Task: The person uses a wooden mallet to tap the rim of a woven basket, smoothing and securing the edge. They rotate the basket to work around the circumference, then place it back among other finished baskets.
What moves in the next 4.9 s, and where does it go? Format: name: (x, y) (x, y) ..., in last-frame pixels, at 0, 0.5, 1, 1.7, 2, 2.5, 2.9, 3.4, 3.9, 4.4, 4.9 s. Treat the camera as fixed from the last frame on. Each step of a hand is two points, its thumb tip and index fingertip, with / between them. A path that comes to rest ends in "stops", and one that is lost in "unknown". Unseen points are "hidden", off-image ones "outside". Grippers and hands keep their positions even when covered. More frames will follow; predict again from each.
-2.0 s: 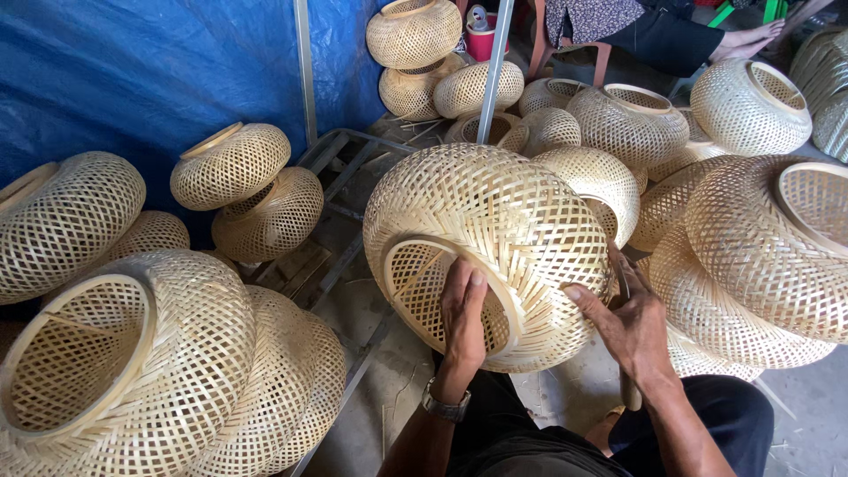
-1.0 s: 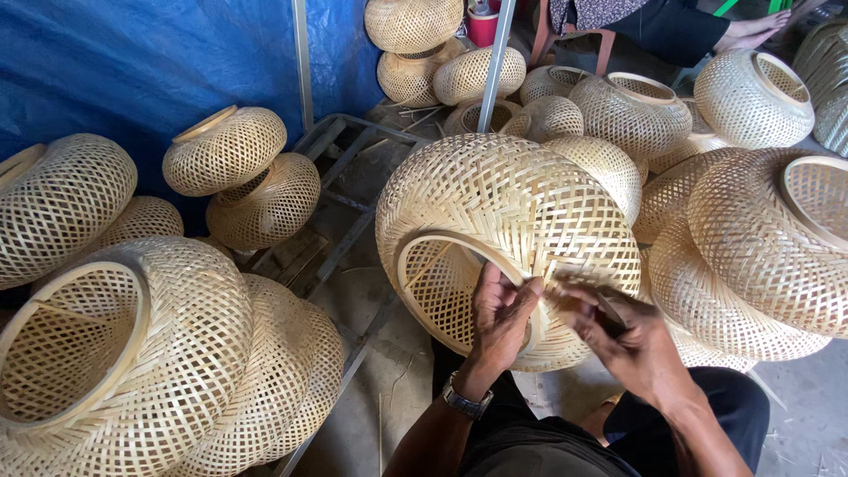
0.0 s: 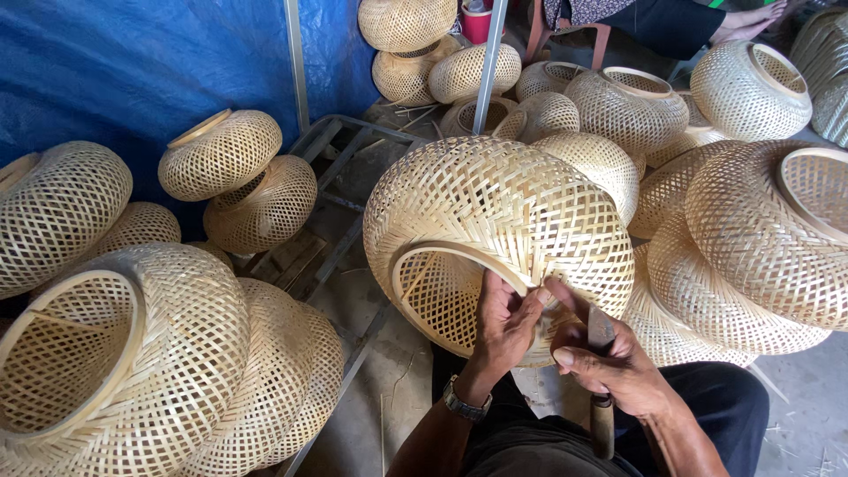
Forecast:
wooden-handled knife: (602, 382) (613, 376) (646, 296) (648, 301) (642, 337) (640, 334) (641, 335) (643, 337) (596, 381) (590, 382) (603, 387)
left hand: (542, 294)/(526, 254) (534, 291)/(522, 265) (543, 295)/(531, 274) (545, 297)/(532, 273) (530, 290)/(522, 275) (529, 274)/(522, 264) (542, 284)/(518, 249) (533, 277)/(506, 236) (531, 279)/(499, 239) (527, 278)/(499, 241) (525, 273)/(503, 249)
right hand: (559, 356)/(553, 286) (564, 350)/(554, 296) (588, 287)/(577, 266) (601, 292)/(590, 270) (591, 318)/(605, 282) (584, 310)/(615, 264) (586, 306)/(616, 260) (590, 302)/(614, 267) (545, 362)/(550, 291) (543, 373)/(543, 296) (553, 382)/(540, 339)

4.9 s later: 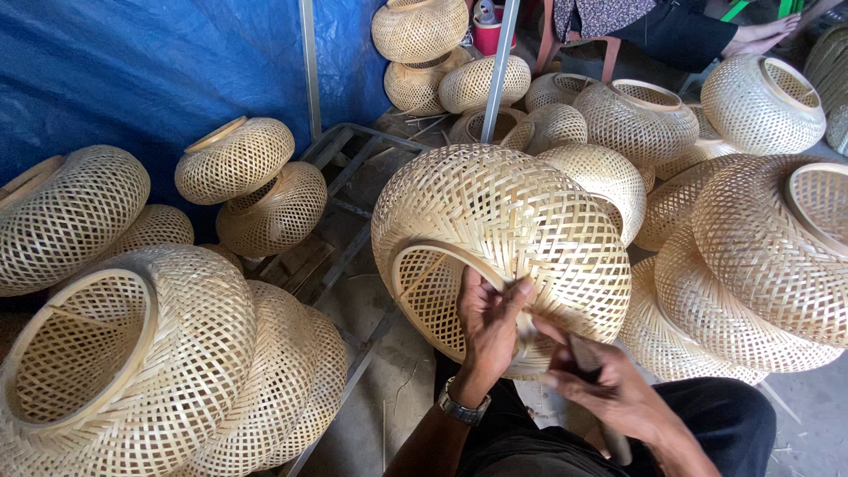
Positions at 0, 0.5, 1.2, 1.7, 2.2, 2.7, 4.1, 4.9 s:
round woven bamboo basket: (500, 258) (485, 255) (477, 258) (483, 263) (501, 251) (505, 237) (481, 243) (495, 233)
wooden-handled knife: (602, 397) (611, 339) (598, 328) (634, 301) (639, 329) (639, 331) (599, 315) (610, 305)
left hand: (524, 282)/(503, 258) (532, 285)/(514, 255) (526, 283)/(504, 254) (527, 294)/(508, 260) (519, 262)/(497, 239) (533, 267)/(503, 236) (515, 262)/(505, 251) (526, 248)/(521, 240)
right hand: (553, 392)/(539, 348) (568, 316)/(561, 299) (546, 312)/(549, 290) (578, 295)/(594, 240) (578, 307)/(590, 277) (577, 314)/(584, 290) (555, 296)/(553, 282) (568, 289)/(569, 271)

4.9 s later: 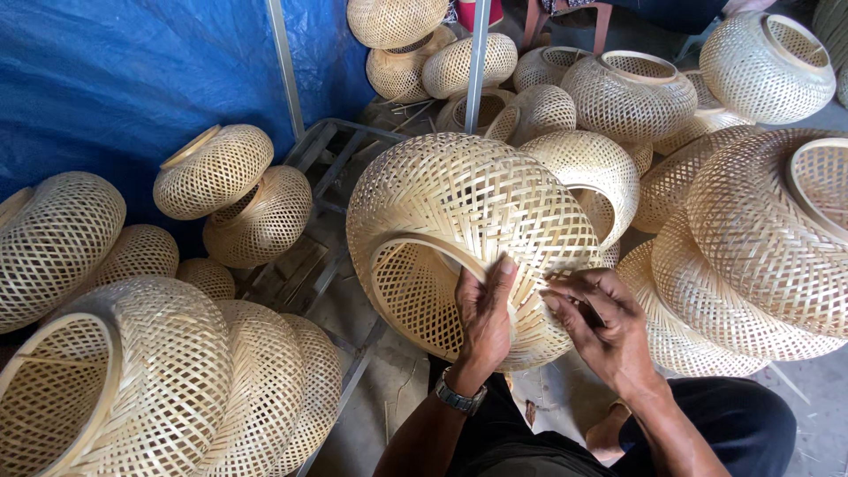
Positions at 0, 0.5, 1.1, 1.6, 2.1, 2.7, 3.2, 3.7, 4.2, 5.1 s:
wooden-handled knife: (599, 325) (614, 325) (612, 330) (603, 328) (633, 357) (635, 358) (624, 340) (638, 351) (616, 346) (592, 335)
left hand: (506, 265)/(502, 254) (518, 275)/(517, 267) (522, 286)/(515, 269) (528, 284)/(516, 262) (514, 297)/(495, 269) (516, 295)/(489, 259) (466, 267)/(474, 243) (511, 284)/(502, 250) (498, 276)/(507, 260) (508, 285)/(511, 280)
right hand: (554, 307)/(554, 288) (567, 301)/(565, 282) (571, 316)/(575, 286) (562, 316)/(570, 288) (600, 317)/(608, 309) (581, 322)/(615, 274) (554, 345)/(596, 255) (576, 329)/(610, 277) (560, 320)/(569, 283) (563, 305)/(556, 294)

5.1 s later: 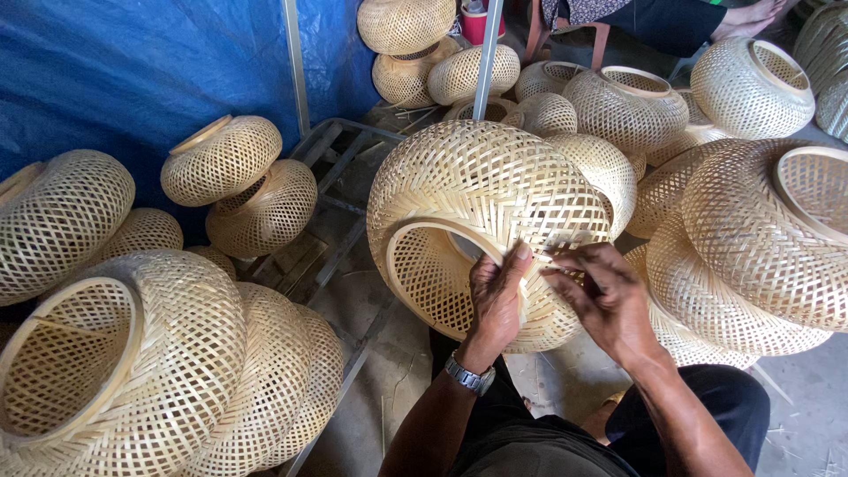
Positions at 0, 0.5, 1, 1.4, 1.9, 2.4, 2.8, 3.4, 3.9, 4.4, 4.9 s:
round woven bamboo basket: (489, 235) (481, 234) (478, 231) (478, 232) (479, 232) (488, 237) (498, 239) (513, 245) stops
wooden-handled knife: (600, 297) (619, 302) (611, 312) (607, 312) (647, 340) (632, 295) (647, 289) (648, 248) (656, 249) (653, 256) (654, 258)
left hand: (522, 253)/(524, 250) (511, 245)/(512, 238) (507, 241)/(509, 238) (512, 249)/(507, 240) (508, 249)/(506, 241) (515, 258)/(504, 234) (520, 255)/(519, 236) (540, 259)/(543, 249) (543, 262)/(545, 253) (542, 266)/(537, 248) (547, 275)/(539, 254)
right hand: (574, 270)/(567, 261) (575, 281)/(581, 258) (563, 286)/(571, 255) (566, 289)/(575, 253) (570, 287)/(579, 241) (569, 279)/(603, 231) (592, 273)/(594, 247) (580, 276)/(553, 248) (575, 277)/(549, 248) (580, 279)/(554, 251) (590, 276)/(572, 256)

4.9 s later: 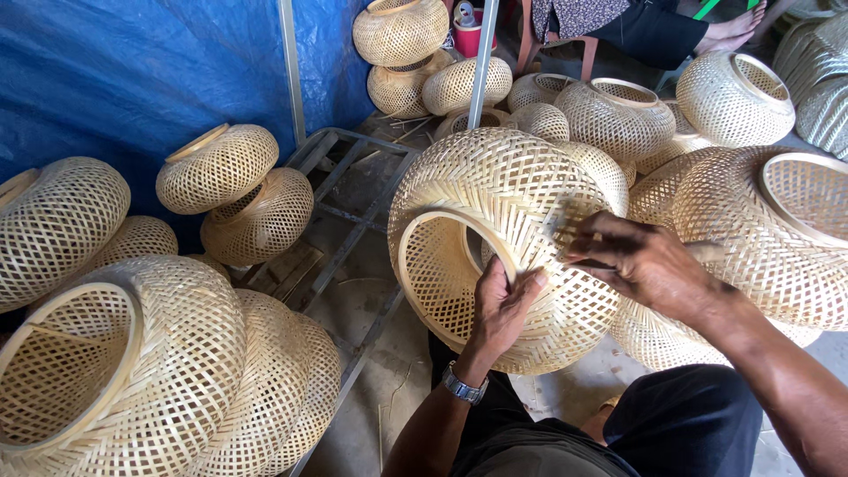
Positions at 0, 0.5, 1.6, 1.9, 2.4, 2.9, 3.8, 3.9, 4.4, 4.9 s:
round woven bamboo basket: (505, 250) (503, 249) (503, 249) (495, 246) (484, 246) (485, 250) (457, 257) (455, 258) (451, 265) (447, 269)
wooden-handled knife: (645, 258) (646, 250) (671, 314) (616, 387) (595, 386) (580, 386) (581, 353) (579, 352) (574, 377) (566, 397)
left hand: (543, 277)/(535, 256) (539, 275)/(529, 255) (533, 272)/(522, 254) (528, 274)/(519, 253) (528, 277)/(519, 255) (534, 285)/(529, 265) (493, 291)/(481, 285) (489, 294)/(477, 286) (480, 304)/(473, 302) (488, 295)/(485, 297)
right hand: (584, 278)/(566, 258) (598, 267)/(556, 248) (628, 261)/(614, 256) (581, 346)/(563, 296) (565, 350)/(560, 275) (546, 350)/(542, 330) (535, 347)/(529, 298) (531, 347)/(526, 297) (525, 372)/(517, 319) (519, 369)/(509, 302)

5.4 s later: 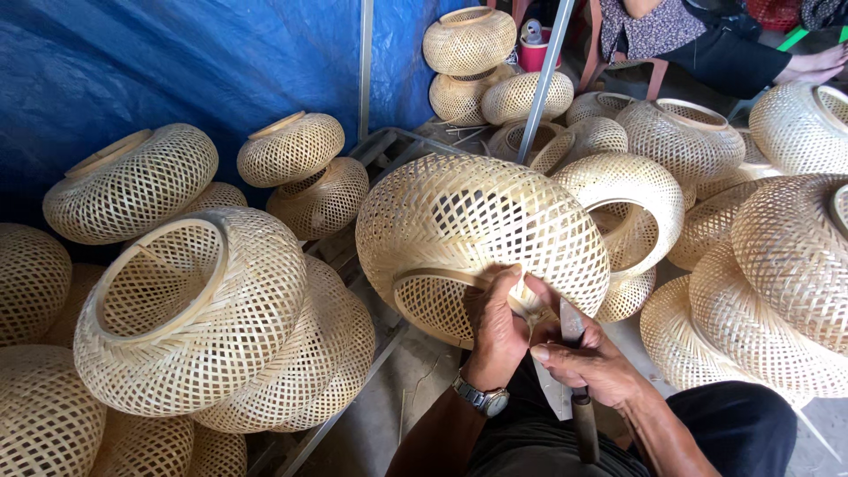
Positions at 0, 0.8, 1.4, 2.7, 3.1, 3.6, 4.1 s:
round woven bamboo basket: (482, 252) (488, 245) (487, 247) (501, 250) (494, 254) (504, 256) (509, 258)
wooden-handled knife: (579, 380) (651, 350) (671, 264) (685, 258) (677, 275) (680, 283) (684, 296)
left hand: (514, 272)/(507, 270) (522, 276)/(516, 283) (524, 278)/(518, 274) (539, 290)/(494, 264) (522, 305)/(473, 279) (531, 304)/(509, 278) (538, 312)/(509, 275)
right hand: (537, 356)/(532, 284) (618, 313)/(597, 291) (568, 279)/(617, 287) (581, 282)/(603, 273) (571, 292)/(577, 283) (574, 294)/(584, 289) (594, 300)/(594, 299)

